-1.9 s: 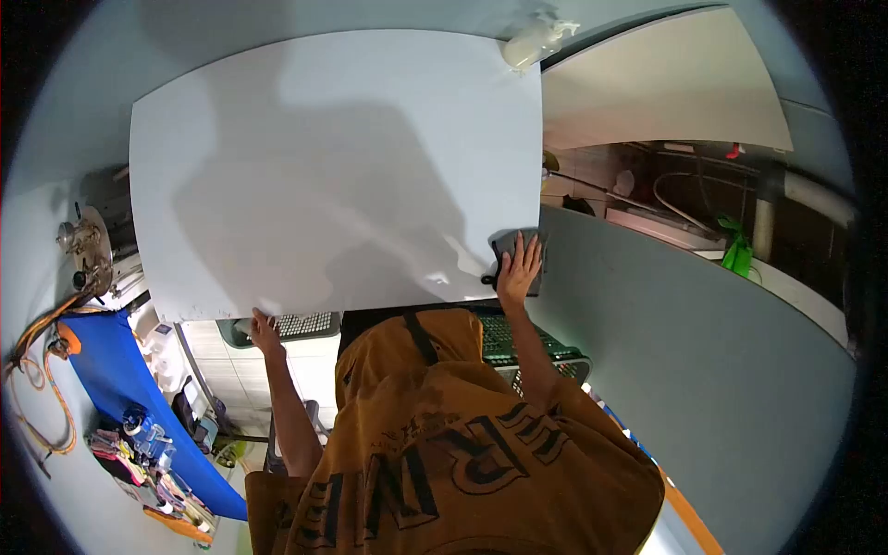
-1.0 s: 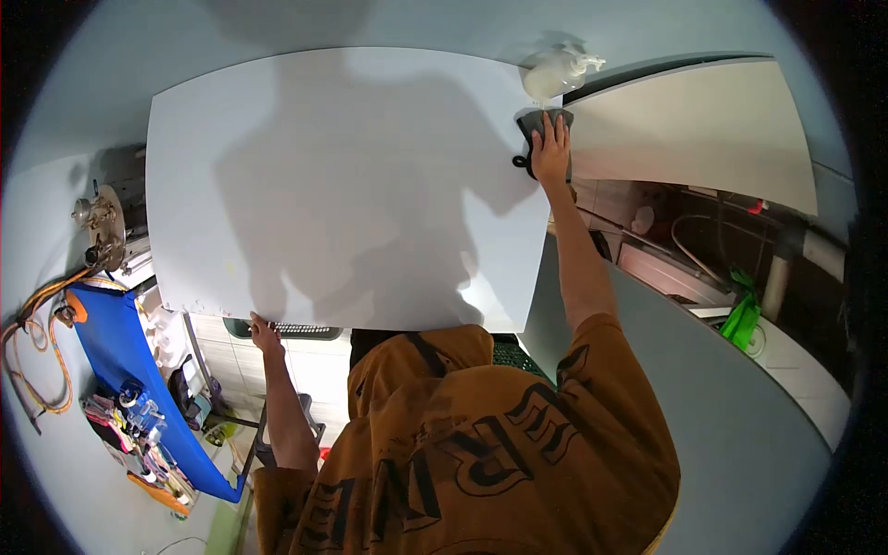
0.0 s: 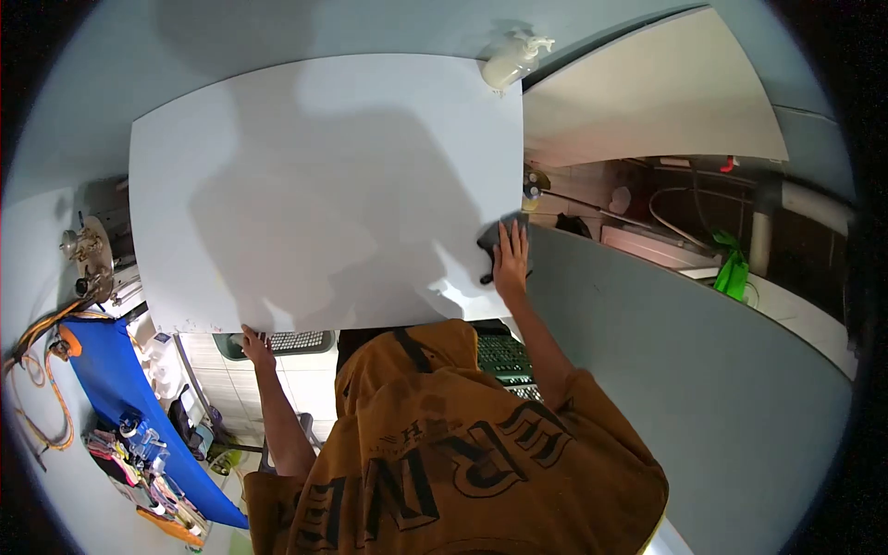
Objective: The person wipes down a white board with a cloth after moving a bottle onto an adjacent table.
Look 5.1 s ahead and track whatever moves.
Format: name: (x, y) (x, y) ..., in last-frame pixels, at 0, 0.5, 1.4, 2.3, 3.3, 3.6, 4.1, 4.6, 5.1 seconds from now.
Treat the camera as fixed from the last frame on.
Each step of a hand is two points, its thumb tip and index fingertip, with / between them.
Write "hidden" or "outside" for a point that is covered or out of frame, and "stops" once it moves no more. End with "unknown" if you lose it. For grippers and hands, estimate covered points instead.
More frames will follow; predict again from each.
dark gray cloth: (504, 244) (483, 194) stops
translucent white spray bottle: (511, 62) (511, 62) (251, 300) (454, 311) (176, 287) (195, 365) (119, 421) (124, 414) (125, 413)
left hand: (242, 323)/(252, 325) (266, 320)/(263, 327) (275, 323)/(276, 327) (276, 323)/(278, 322) (225, 325)/(196, 340) (198, 356)/(184, 364) (119, 404)/(119, 431) (123, 403)/(119, 421) (188, 374)/(180, 405)
right hand: (499, 245)/(502, 225) (513, 73)/(560, 64) (208, 303)/(208, 295) (429, 300)/(424, 281) (156, 297)/(148, 275) (179, 372)/(158, 343) (436, 256)/(444, 236) (454, 286)/(463, 271) (475, 241)/(482, 227)

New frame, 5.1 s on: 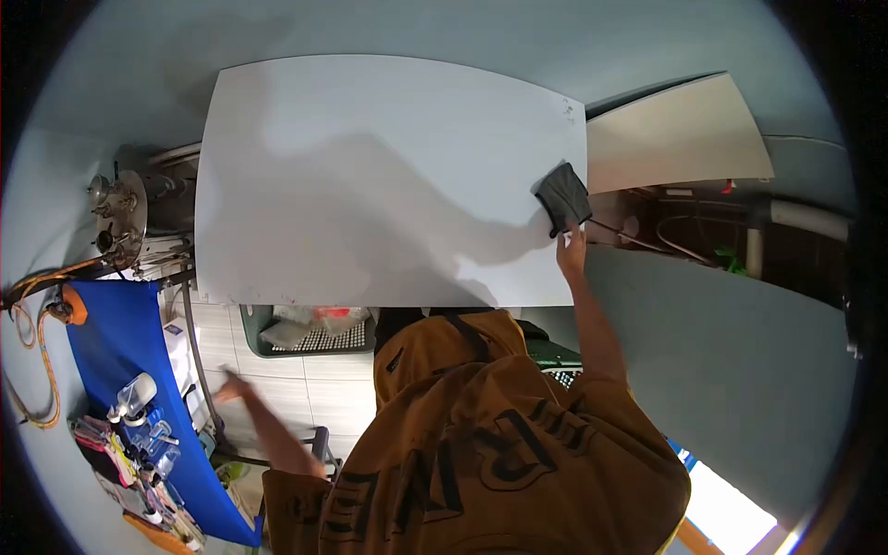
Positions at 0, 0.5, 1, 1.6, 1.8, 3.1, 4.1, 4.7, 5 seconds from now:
dark gray cloth: (563, 198) (575, 189) (604, 172) (587, 129) (581, 125) (527, 123) (465, 266) (528, 278) (445, 289)
left hand: (219, 362)/(205, 395) (367, 359)/(370, 356) (375, 318)/(370, 321) (395, 324)/(386, 329) (398, 333)/(390, 337) (400, 364)/(395, 366) (379, 374)/(378, 373) (371, 383)/(370, 379) (362, 397)/(361, 394)
right hand: (560, 232)/(566, 221) (553, 200)/(566, 180) (619, 172)/(610, 165) (566, 128)/(579, 113) (560, 118)/(573, 106) (503, 131)/(505, 107) (451, 285)/(446, 262) (507, 278)/(518, 259) (427, 307)/(421, 283)

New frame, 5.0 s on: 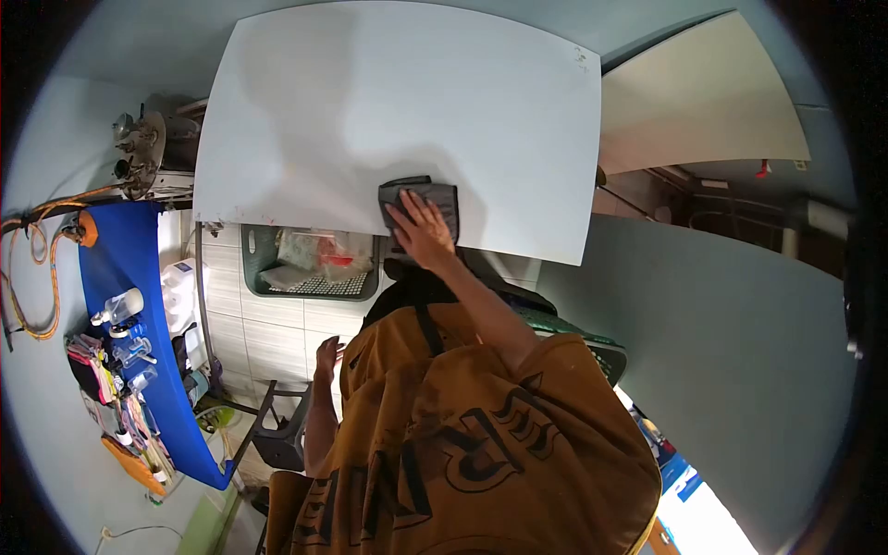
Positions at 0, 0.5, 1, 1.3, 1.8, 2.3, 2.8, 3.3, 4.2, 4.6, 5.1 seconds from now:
dark gray cloth: (419, 214) (500, 220) (537, 189) (534, 169) (514, 119) (447, 107) (493, 83) (464, 67) (535, 45) (425, 66) (542, 85)
left hand: (334, 337)/(336, 336) (333, 330)/(336, 328) (341, 335)/(343, 334) (337, 296)/(342, 296) (308, 212)/(298, 225) (308, 209)/(311, 226) (304, 211)/(308, 229) (304, 219)/(305, 233) (325, 217)/(304, 226) (316, 216)/(310, 236) (315, 219)/(313, 225)
right hand: (398, 232)/(393, 205) (476, 215)/(492, 194) (518, 192)/(525, 171) (517, 161)/(535, 144) (483, 125)/(486, 107) (423, 114)/(426, 93) (478, 93)/(476, 71) (447, 75)/(447, 56) (517, 32)/(531, 26) (408, 77)/(402, 60) (523, 73)/(537, 63)

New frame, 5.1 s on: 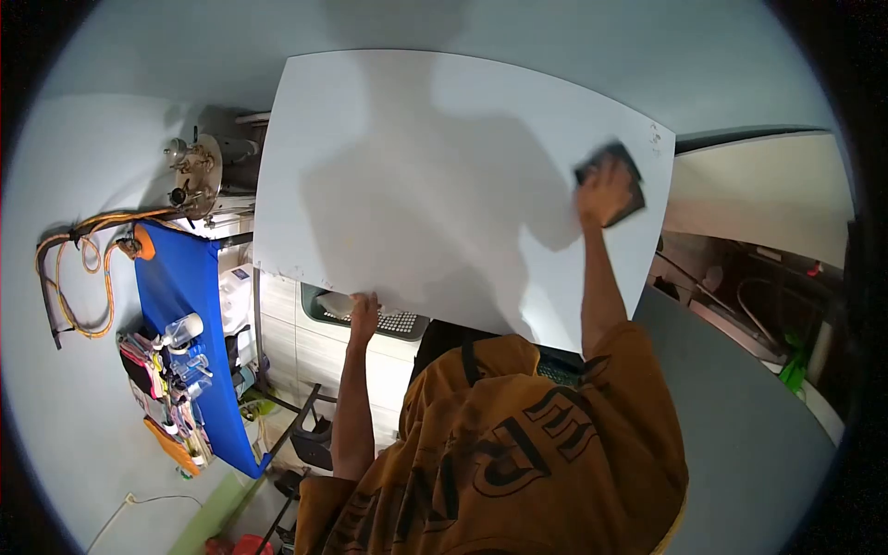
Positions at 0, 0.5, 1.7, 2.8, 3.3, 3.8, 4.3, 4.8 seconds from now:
dark gray cloth: (610, 185) (394, 285) (406, 242) (339, 264) (601, 130) (411, 95) (639, 135) (596, 118)
left hand: (373, 293)/(371, 294) (341, 306)/(356, 295) (350, 373)/(359, 369) (328, 314)/(349, 306) (353, 293)/(356, 290) (352, 286)/(363, 298) (357, 287)/(363, 295) (330, 300)/(336, 305)
right hand: (593, 168)/(609, 156) (385, 308)/(371, 290) (398, 250)/(391, 230) (334, 285)/(317, 272) (584, 115)/(596, 101) (387, 106)/(383, 89) (625, 127)/(638, 115) (579, 99)/(602, 96)

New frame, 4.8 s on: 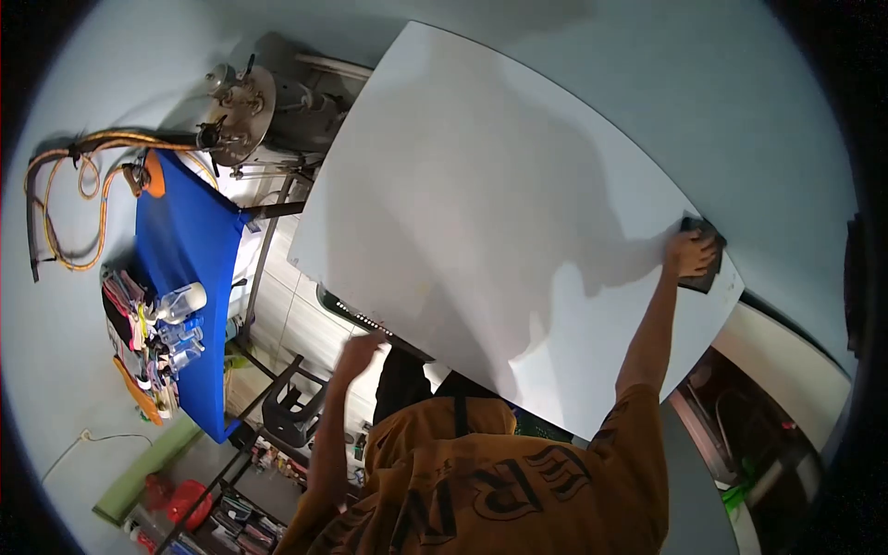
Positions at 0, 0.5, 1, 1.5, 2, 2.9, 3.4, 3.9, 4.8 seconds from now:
dark gray cloth: (699, 254) (394, 287) (546, 114) (348, 277) (468, 90) (366, 97) (324, 207) (385, 79) (682, 222)
left hand: (378, 338)/(381, 341) (238, 216)/(218, 204) (228, 203)/(213, 193) stops
right hand: (696, 229)/(713, 235) (379, 309)/(368, 289) (532, 117)/(533, 93) (338, 296)/(324, 278) (453, 92)/(450, 71) (355, 108)/(344, 96) (313, 232)/(300, 216) (364, 92)/(360, 70) (672, 220)/(679, 201)

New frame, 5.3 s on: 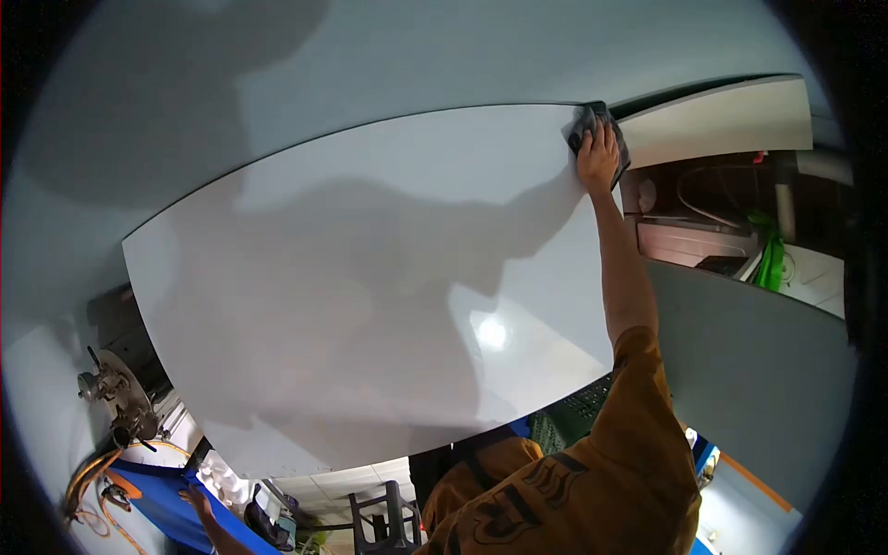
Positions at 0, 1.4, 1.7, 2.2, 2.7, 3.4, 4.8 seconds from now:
dark gray cloth: (598, 142) (379, 456) (280, 479) (152, 340) (269, 219) (510, 183) (544, 248)
left hand: (181, 471)/(163, 472) (193, 487)/(173, 486) (191, 490)/(171, 488) (192, 487)/(172, 485) (196, 482)/(178, 484) (246, 482)/(244, 480) (246, 477)/(244, 478)
right hand: (588, 132)/(599, 117) (381, 471)/(359, 463) (295, 498)/(273, 494) (153, 360)/(137, 350) (254, 247)/(238, 223) (487, 173)/(506, 148) (525, 235)/(545, 215)

